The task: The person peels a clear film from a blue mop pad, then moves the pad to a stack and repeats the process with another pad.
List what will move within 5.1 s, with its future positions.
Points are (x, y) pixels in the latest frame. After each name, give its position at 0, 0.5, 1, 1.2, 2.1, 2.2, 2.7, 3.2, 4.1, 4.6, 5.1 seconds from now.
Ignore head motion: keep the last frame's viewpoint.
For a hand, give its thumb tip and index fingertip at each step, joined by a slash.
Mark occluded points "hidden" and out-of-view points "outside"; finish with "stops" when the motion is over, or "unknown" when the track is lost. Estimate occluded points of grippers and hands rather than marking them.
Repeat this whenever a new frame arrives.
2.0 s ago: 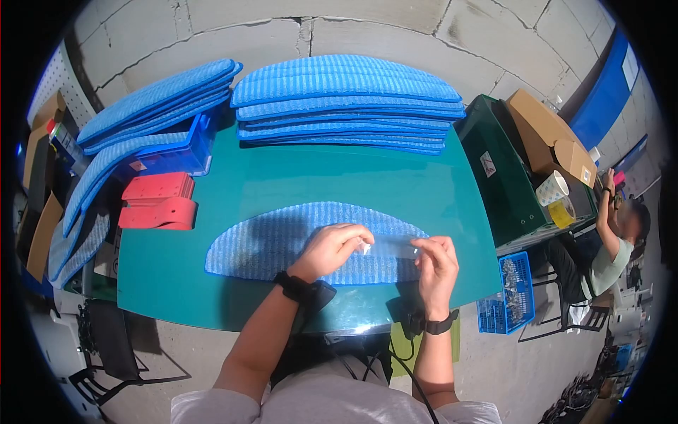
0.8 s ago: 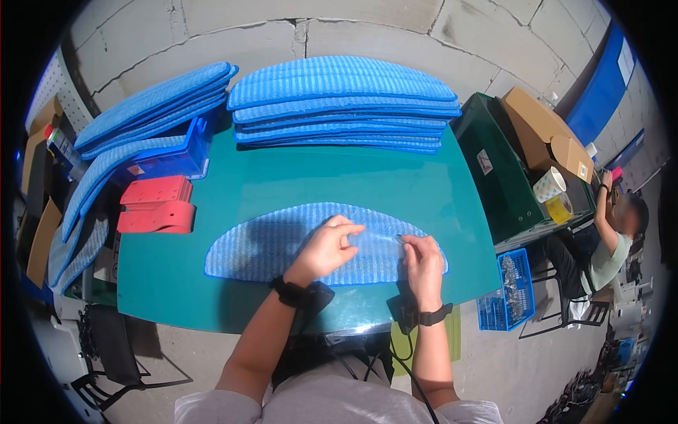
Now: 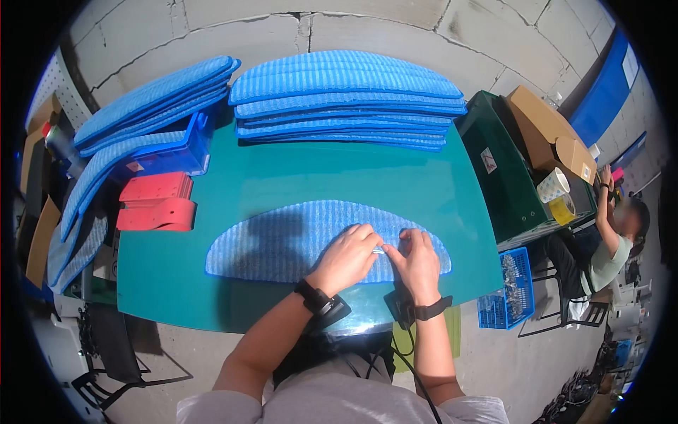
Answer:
strip of clear adhesive film: (381, 245) (379, 244) (382, 244) (381, 244) (377, 255) (376, 256) (390, 259) (392, 263) (382, 267) (381, 266) (375, 266)
left hand: (374, 253)/(379, 242) (360, 253)/(355, 236) (360, 258)/(383, 239) (365, 253)/(377, 239) (363, 261)/(361, 231) (363, 261)/(360, 237) (365, 271)/(362, 263) (357, 263)/(354, 264) (358, 261)/(354, 261) (363, 268)/(367, 257) (353, 282)/(356, 260)
right hand: (387, 248)/(405, 238) (397, 250)/(407, 237) (388, 238)/(412, 232) (393, 238)/(410, 233) (394, 267)/(398, 251) (394, 268)/(399, 252) (419, 262)/(427, 256) (421, 266)/(424, 263) (408, 266)/(409, 262) (392, 269)/(404, 259) (395, 278)/(404, 257)

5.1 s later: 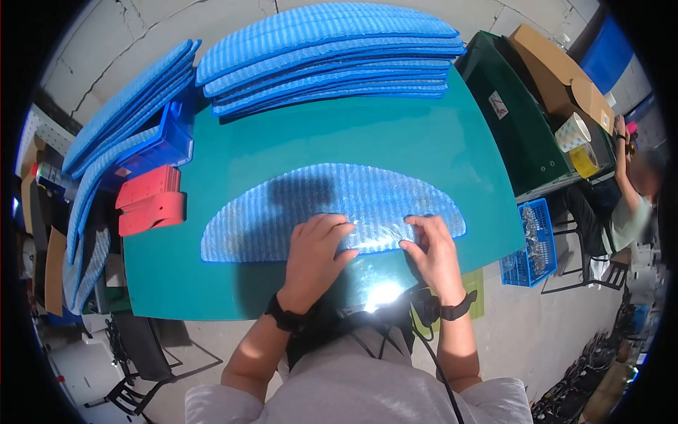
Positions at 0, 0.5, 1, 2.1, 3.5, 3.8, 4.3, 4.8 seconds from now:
strip of clear adhesive film: (377, 234) (388, 239) (385, 244) (325, 188) (324, 191) (327, 190) (324, 191) (309, 196)
left hand: (353, 254)/(353, 229) (364, 266)/(360, 236) (363, 263)/(355, 229) (294, 188)/(287, 197) (309, 210)/(308, 189) (302, 210)/(302, 187) (305, 213)/(298, 183) (305, 207)/(301, 177)
right hand: (402, 245)/(410, 220) (415, 242)/(421, 220) (415, 243)/(421, 238) (357, 177)/(357, 169) (349, 195)/(351, 173) (358, 189)/(355, 171) (354, 190)/(355, 172) (326, 204)/(324, 185)

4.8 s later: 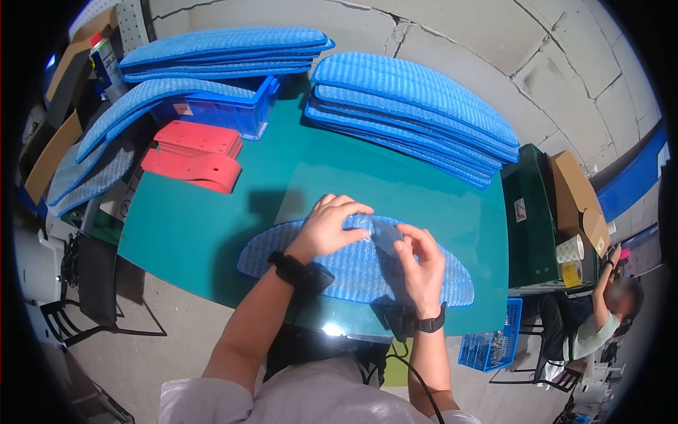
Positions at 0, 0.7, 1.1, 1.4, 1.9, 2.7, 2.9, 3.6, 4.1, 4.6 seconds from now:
strip of clear adhesive film: (381, 231) (391, 240) (379, 246) (377, 245) (379, 250) (384, 248) (382, 247) (379, 247) (377, 248) (371, 251)
left hand: (361, 237)/(367, 211) (367, 235)/(366, 219) (357, 241)/(360, 228) (354, 243)/(356, 237) (375, 259)/(384, 245) (370, 262)/(379, 241) (373, 261)/(379, 241) (347, 260)/(356, 234) (345, 260)/(356, 231) (347, 257)/(351, 231)
right hand: (393, 243)/(398, 228) (413, 252)/(421, 243) (401, 254)/(402, 248) (400, 255)/(398, 246) (390, 259)/(397, 245) (402, 254)/(411, 248) (389, 255)/(410, 244) (401, 254)/(410, 248) (405, 255)/(408, 255) (394, 251)/(400, 250)

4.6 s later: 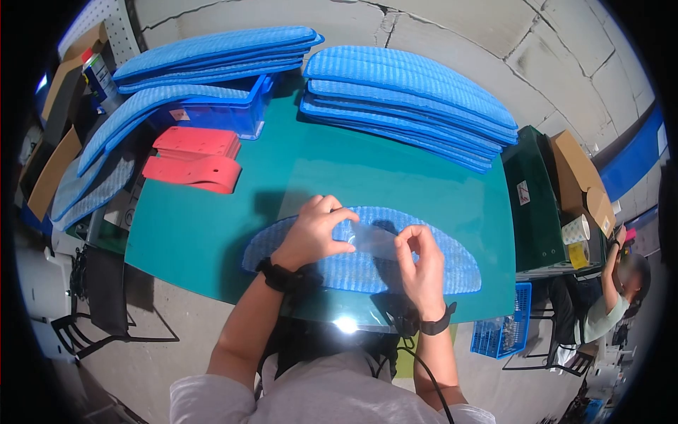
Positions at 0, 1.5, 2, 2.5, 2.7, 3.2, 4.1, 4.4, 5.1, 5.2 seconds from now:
strip of clear adhesive film: (374, 241) (365, 251) (371, 254) (370, 255) (370, 255) (369, 260) (375, 277) (373, 277) (360, 278) (364, 278)
left hand: (351, 248)/(353, 222) (347, 263)/(344, 248) (345, 265)/(339, 249) (338, 266)/(330, 249) (338, 266)/(328, 252) (343, 251)/(347, 233) (346, 270)/(347, 264) (350, 278)/(350, 272) (348, 287)/(345, 272) (347, 288)/(342, 271)
right hand: (397, 238)/(402, 238) (369, 260)/(367, 251) (402, 268)/(405, 261) (402, 260)/(406, 258) (404, 261)/(406, 261) (385, 262)/(390, 261) (406, 277)/(406, 274) (402, 275)/(402, 272) (370, 289)/(372, 276) (382, 292)/(386, 278)

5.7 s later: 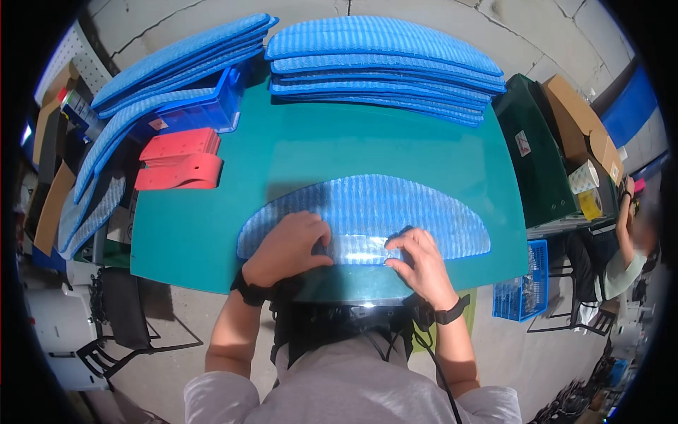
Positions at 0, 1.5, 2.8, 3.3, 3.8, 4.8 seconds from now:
strip of clear adhesive film: (362, 249) (361, 257) (310, 228) (310, 224) (313, 225) (312, 230)
left hand: (328, 262)/(320, 244) (333, 245)/(330, 235) (305, 260)/(302, 266) (309, 266)/(317, 251) (321, 278)/(325, 262) (309, 257)/(289, 208)
right hand: (388, 264)/(393, 248) (388, 271)/(394, 268) (303, 193)/(304, 190) (306, 200)/(303, 195) (306, 209)/(301, 193) (310, 198)/(313, 193)

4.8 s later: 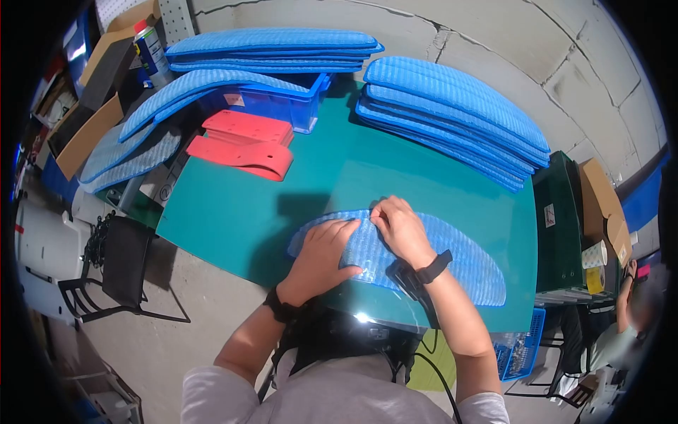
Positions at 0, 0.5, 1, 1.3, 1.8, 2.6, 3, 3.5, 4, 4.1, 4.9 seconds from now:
strip of clear adhesive film: (367, 248) (362, 267) (362, 271) (343, 245) (337, 244) (341, 245) (341, 248) (340, 250) (335, 257) (336, 264) (335, 269)
left hand: (361, 271)/(358, 224) (359, 274)/(359, 238) (355, 280)/(349, 275) (341, 280)/(333, 281) (333, 273)/(320, 272) (340, 285)/(342, 277) (342, 287)/(343, 283) (327, 276)/(322, 237) (332, 278)/(317, 230) (332, 277)/(319, 232) (321, 288)/(317, 285)
right hand: (374, 219)/(377, 216) (381, 268)/(384, 264) (370, 259)/(373, 254) (352, 213)/(356, 211) (343, 214)/(346, 212) (333, 228)/(344, 212) (335, 222)/(344, 211) (341, 225)/(343, 217) (349, 249)/(354, 241) (352, 265)/(356, 258) (337, 250)/(340, 240)

